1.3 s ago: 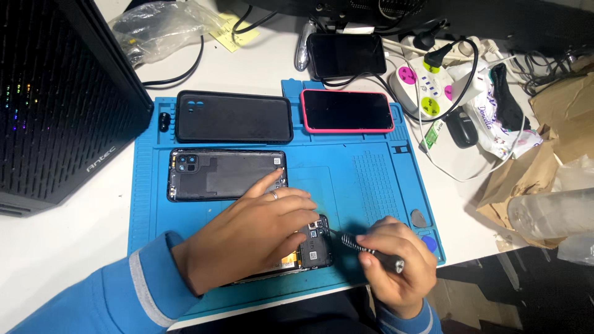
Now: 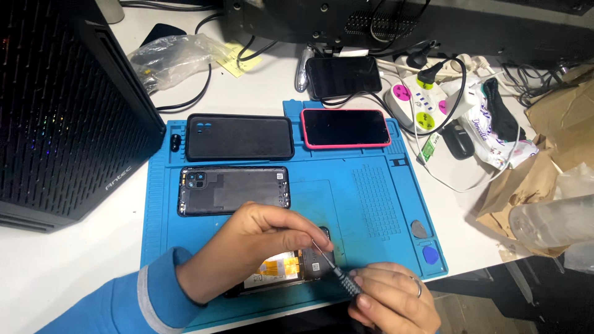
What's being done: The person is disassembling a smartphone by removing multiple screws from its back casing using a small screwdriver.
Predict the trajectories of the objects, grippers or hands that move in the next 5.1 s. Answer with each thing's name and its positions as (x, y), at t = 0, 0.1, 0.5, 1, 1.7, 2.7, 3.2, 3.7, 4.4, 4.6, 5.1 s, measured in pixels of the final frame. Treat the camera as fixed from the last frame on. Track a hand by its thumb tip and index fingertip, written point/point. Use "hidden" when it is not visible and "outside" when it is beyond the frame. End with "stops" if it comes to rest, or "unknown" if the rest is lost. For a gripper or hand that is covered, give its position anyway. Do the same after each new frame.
small black precision screwdriver: (350, 285) (350, 285) (351, 284) (351, 283) (350, 268) (406, 223) (371, 215) (360, 217) (353, 218) stops
left hand: (315, 238)/(328, 246) (315, 239)/(328, 246) (315, 239)/(330, 250) (314, 238)/(331, 247) (309, 234)/(325, 239) (304, 240)/(308, 216) (296, 256)/(306, 220) (297, 256)/(303, 227) stops
right hand: (350, 307)/(362, 297) (351, 307)/(363, 296) (353, 306)/(367, 297) (352, 302)/(366, 294) (351, 277)/(362, 264) (425, 229)/(418, 218) (381, 210)/(373, 204) (361, 213)/(356, 211) (352, 216)/(348, 216) (344, 220)/(344, 218) (346, 223)/(360, 228)

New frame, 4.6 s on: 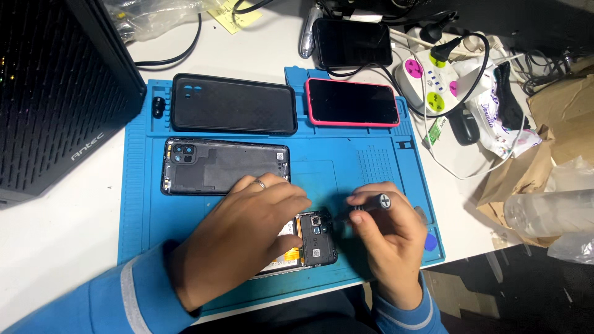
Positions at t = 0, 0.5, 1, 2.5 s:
left hand: (297, 245)/(308, 212) (299, 245)/(309, 215) (297, 244)/(310, 214) (296, 235)/(300, 241)
right hand: (356, 209)/(354, 206) (356, 212)/(371, 218) (352, 213)/(371, 211) (368, 212)/(360, 206)

